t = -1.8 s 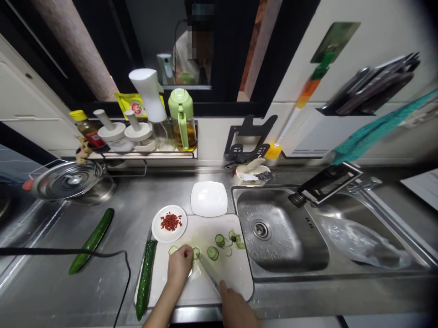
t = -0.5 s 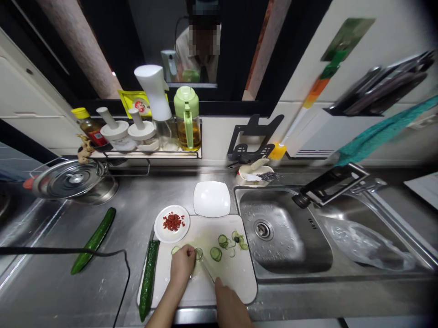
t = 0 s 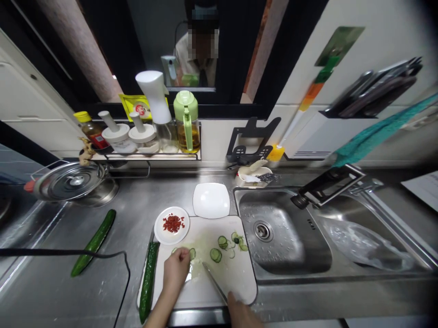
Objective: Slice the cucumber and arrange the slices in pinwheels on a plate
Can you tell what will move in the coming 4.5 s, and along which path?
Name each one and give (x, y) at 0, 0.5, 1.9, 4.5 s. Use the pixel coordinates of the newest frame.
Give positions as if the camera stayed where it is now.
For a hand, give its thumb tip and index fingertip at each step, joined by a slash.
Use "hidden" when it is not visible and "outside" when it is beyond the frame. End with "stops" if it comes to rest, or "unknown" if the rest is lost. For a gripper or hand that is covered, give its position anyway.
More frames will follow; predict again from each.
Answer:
cucumber slice: (192, 253) (176, 252) (176, 253) hidden
cucumber slice: (215, 254) (215, 254) (204, 253) (176, 253)
left hand: (187, 253)/(189, 255) (170, 252)/(172, 253) (198, 252)/(201, 251) (170, 253)/(172, 255)

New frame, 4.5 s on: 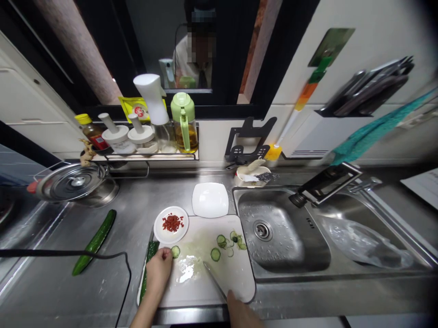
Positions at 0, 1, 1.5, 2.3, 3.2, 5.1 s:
kitchen knife: hidden (221, 287) (221, 287) (220, 286) (214, 274) (217, 280)
cucumber slice: (216, 254) (215, 255) (215, 255) (211, 253) (200, 254) (180, 251)
left hand: (169, 252)/(171, 254) (210, 256)/(214, 253) (209, 257)/(214, 252) (203, 254)/(208, 253) (194, 253)/(196, 258) (176, 253)/(178, 254)

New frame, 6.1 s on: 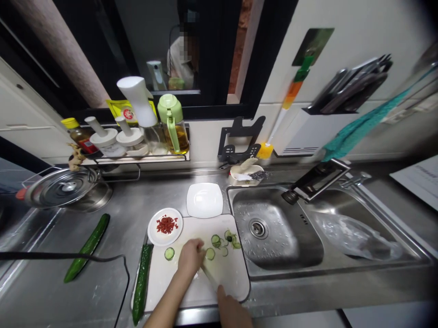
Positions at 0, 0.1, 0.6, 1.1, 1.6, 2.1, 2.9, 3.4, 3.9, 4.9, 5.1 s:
cucumber slice: (210, 253) (210, 254) (210, 254) (210, 254) (198, 255) (197, 255) (197, 256) (189, 254) (170, 253) stops
left hand: (201, 252)/(202, 249) (205, 253)/(206, 250) (205, 254)/(208, 251) (205, 254)/(209, 253) (191, 253)/(193, 257) (190, 253)/(192, 257) (190, 253)/(193, 257) (184, 253)/(186, 257) (163, 253)/(165, 254) (215, 245)/(220, 243) (216, 243)/(221, 243)
right hand: (232, 310)/(219, 291) (231, 309)/(219, 290) (231, 307)/(218, 292) (231, 310)/(219, 290) (240, 319)/(225, 290) (230, 299)/(216, 278) (227, 299)/(216, 277) (239, 318)/(223, 286) (240, 317)/(222, 287) (235, 312)/(223, 289) (237, 311)/(223, 288)

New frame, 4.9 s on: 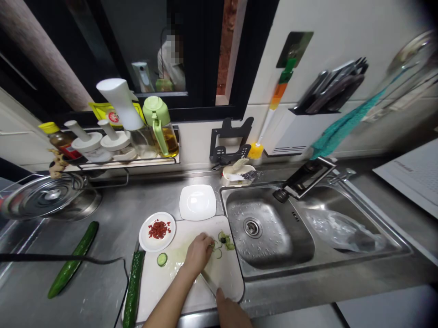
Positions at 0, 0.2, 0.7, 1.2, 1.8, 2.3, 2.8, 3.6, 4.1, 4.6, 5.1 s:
kitchen knife: (211, 285) (211, 285) (210, 284) (209, 285) (203, 277) (202, 276) (205, 280) (209, 285) (209, 285) stops
cucumber slice: (211, 243) (209, 245) (202, 250) (190, 257) (190, 257) (190, 257) (190, 257) (163, 258) stops
left hand: (209, 247)/(214, 245) (209, 245)/(214, 245) (199, 248)/(201, 249) (186, 255)/(187, 258) (183, 255)/(186, 260) (183, 255)/(186, 260) (183, 254)/(186, 260) (158, 257)/(160, 258) (158, 257)/(160, 256) (205, 245)/(209, 239) (207, 245)/(209, 240)
right hand: (229, 314)/(218, 292) (231, 313)/(217, 291) (231, 317)/(218, 290) (232, 322)/(218, 290) (223, 302)/(210, 280) (220, 303)/(209, 279) unknown

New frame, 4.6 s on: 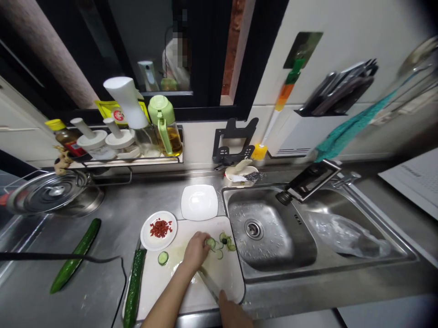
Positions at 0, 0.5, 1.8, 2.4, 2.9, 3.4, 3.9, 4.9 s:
kitchen knife: (213, 288) (213, 288) (211, 288) (207, 281) (204, 277) (203, 275) (209, 285) (209, 285)
cucumber slice: (211, 242) (211, 243) (193, 253) (192, 257) (192, 257) (192, 257) (191, 257) (164, 256)
left hand: (206, 246)/(210, 239) (208, 245)/(211, 240) (192, 254)/(195, 255) (185, 255)/(188, 260) (185, 254)/(188, 259) (185, 254)/(188, 258) (187, 255)/(188, 260) (158, 258)/(159, 258)
right hand: (229, 313)/(218, 293) (233, 314)/(220, 295) (236, 325)/(221, 296) (227, 316)/(214, 285) (218, 312)/(209, 282) (214, 312)/(207, 282) outside/(215, 294) (231, 322)/(217, 293)

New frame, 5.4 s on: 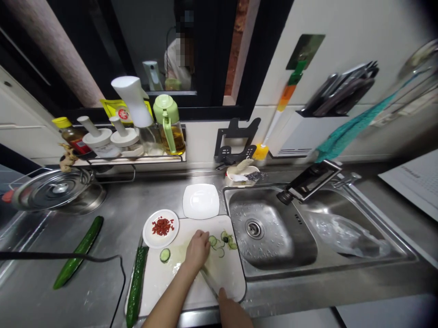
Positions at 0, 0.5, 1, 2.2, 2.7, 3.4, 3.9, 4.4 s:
kitchen knife: (213, 284) (213, 284) (213, 285) hidden (213, 278) (204, 275) stops
cucumber slice: (212, 241) (213, 241) (211, 243) (190, 250) (192, 255) stops
left hand: (207, 241)/(210, 237) (208, 241)/(211, 240) (206, 242)/(211, 238) (189, 250)/(190, 246) (188, 252)/(190, 256) stops

